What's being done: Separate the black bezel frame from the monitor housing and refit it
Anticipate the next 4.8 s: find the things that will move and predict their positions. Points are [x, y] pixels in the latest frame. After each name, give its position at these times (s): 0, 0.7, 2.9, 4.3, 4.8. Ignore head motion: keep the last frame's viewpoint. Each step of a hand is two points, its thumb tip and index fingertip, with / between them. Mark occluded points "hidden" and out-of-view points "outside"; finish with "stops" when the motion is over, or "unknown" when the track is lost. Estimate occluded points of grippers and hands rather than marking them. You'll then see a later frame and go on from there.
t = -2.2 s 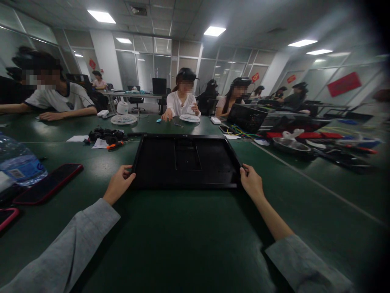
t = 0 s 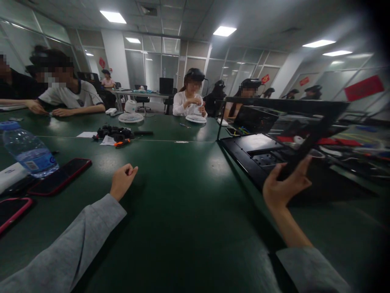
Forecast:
black rectangular bezel frame: [268, 134] [191, 161] [183, 166] [183, 163] [196, 146]
black monitor rear housing: [272, 163] [272, 163] [272, 163] [272, 163] [243, 157]
left hand: [137, 168]/[129, 176] [134, 168]/[132, 160] [139, 167]/[137, 161] [150, 181]/[145, 178] [147, 174]/[143, 172]
right hand: [276, 169]/[307, 157] [243, 170]/[247, 161] [238, 179]/[233, 172] [280, 181]/[300, 169] unknown

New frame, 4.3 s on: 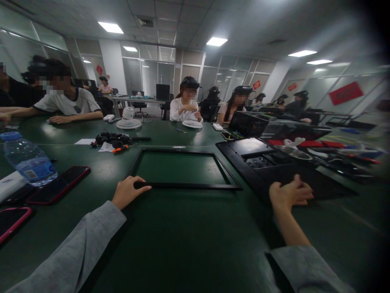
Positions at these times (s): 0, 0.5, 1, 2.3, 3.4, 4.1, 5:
black rectangular bezel frame: [180, 168] [192, 152] [187, 137] [183, 165] stops
black monitor rear housing: [267, 165] [238, 161] [216, 157] [183, 166] stops
left hand: [149, 187]/[144, 184] [145, 179]/[142, 177] [142, 173]/[138, 172] [152, 191]/[147, 185] [135, 174]/[131, 170] [134, 174]/[131, 170] [141, 175]/[132, 166]

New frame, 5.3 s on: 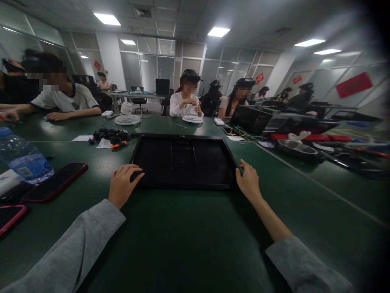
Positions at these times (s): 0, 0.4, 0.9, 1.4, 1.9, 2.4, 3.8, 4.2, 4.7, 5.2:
left hand: [143, 174]/[140, 170] [143, 174]/[143, 173] [143, 175]/[142, 174] [147, 177]/[149, 171] [150, 180]/[151, 170] stops
right hand: [238, 169]/[240, 160] [236, 168]/[233, 161] [230, 170]/[227, 165] [214, 177]/[210, 163] [209, 181]/[205, 166] [206, 183]/[201, 167] [205, 182]/[201, 171] [205, 181]/[201, 171] [206, 181]/[201, 170] [230, 167]/[234, 156]

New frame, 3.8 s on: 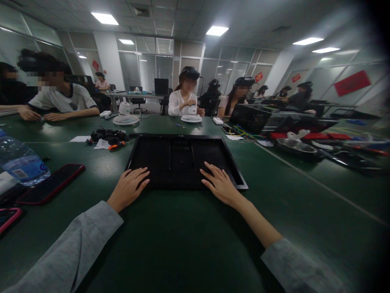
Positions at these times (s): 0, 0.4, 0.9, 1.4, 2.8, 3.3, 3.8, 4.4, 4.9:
black rectangular bezel frame: [180, 160] [180, 160] [180, 160] [180, 160] hidden [266, 159] [278, 135] [225, 132] [186, 167]
black monitor rear housing: [180, 161] [180, 161] [180, 161] [180, 161] hidden [266, 159] stops
right hand: [204, 182]/[199, 171] [203, 182]/[200, 171] [204, 181]/[200, 170] [229, 166]/[233, 156] unknown

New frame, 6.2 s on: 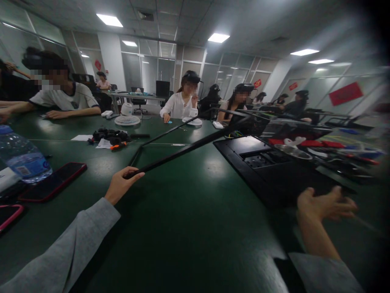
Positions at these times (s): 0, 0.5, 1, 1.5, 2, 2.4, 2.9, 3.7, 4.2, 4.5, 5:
black rectangular bezel frame: [186, 139] [179, 120] [181, 128] [189, 143] [192, 162] [192, 165] [189, 166] stops
black monitor rear housing: [265, 164] [237, 165] [213, 165] [190, 166] stops
left hand: [143, 174]/[140, 172] [138, 169]/[134, 168] [139, 171]/[135, 169] [143, 176]/[137, 173] [151, 188]/[147, 180] [150, 187]/[149, 179] [151, 188]/[149, 181] [137, 172]/[132, 166] [134, 172]/[133, 168] stops

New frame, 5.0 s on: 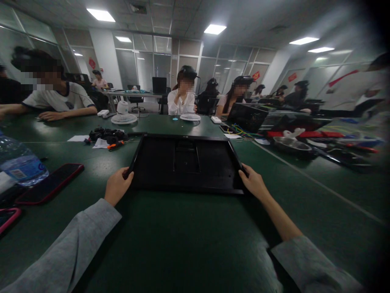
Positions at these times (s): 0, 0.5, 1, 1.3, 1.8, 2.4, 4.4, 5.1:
black rectangular bezel frame: [186, 163] [185, 163] [185, 163] [184, 164] [184, 164] [183, 163] [276, 132] [188, 153]
black monitor rear housing: [186, 164] [185, 163] [185, 164] [184, 165] [184, 164] [183, 164] [267, 159] [267, 159]
left hand: [133, 172]/[130, 169] [132, 170]/[130, 168] [130, 171]/[127, 166] [148, 179]/[146, 163] [146, 177]/[145, 170] [114, 162]/[117, 160] [117, 163]/[119, 161] [129, 165]/[127, 161]
right hand: [240, 171]/[239, 163] [242, 168]/[242, 163] [241, 169]/[240, 162] [231, 166]/[238, 153] [221, 169]/[228, 155] [230, 170]/[233, 161] [283, 166]/[316, 154] [242, 161]/[252, 151]

